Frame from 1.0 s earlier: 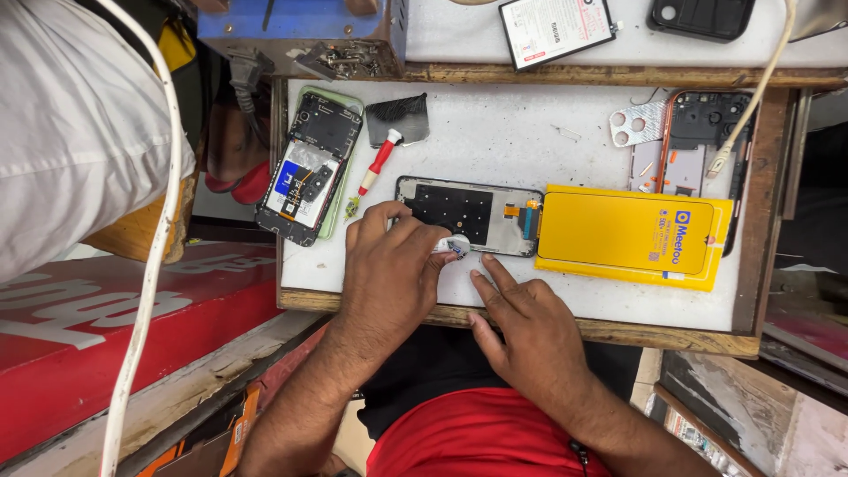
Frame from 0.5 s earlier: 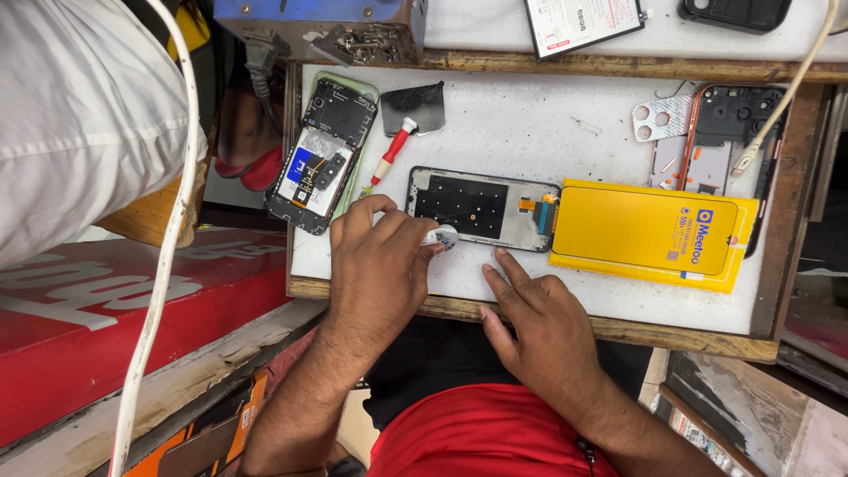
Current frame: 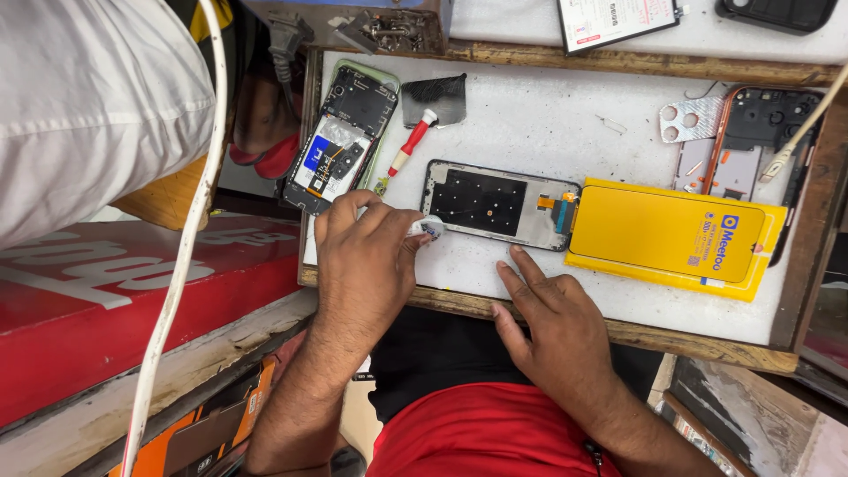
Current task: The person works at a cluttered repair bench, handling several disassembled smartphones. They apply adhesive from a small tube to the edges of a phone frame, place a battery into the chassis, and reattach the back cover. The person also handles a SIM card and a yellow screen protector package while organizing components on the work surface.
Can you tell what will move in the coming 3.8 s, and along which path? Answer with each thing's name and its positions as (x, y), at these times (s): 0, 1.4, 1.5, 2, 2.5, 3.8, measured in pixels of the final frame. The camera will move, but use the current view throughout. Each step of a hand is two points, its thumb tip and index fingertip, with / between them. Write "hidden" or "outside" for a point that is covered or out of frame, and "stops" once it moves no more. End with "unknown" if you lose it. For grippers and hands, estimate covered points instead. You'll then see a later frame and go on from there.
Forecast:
small white adhesive tube: (425, 228) (397, 218) (398, 219) (398, 209) (402, 208) (401, 225)
left hand: (421, 237)/(416, 215) (396, 230)/(387, 203) (397, 230)/(389, 204) (395, 221)/(387, 196) (400, 220)/(392, 196) (397, 234)/(392, 212)

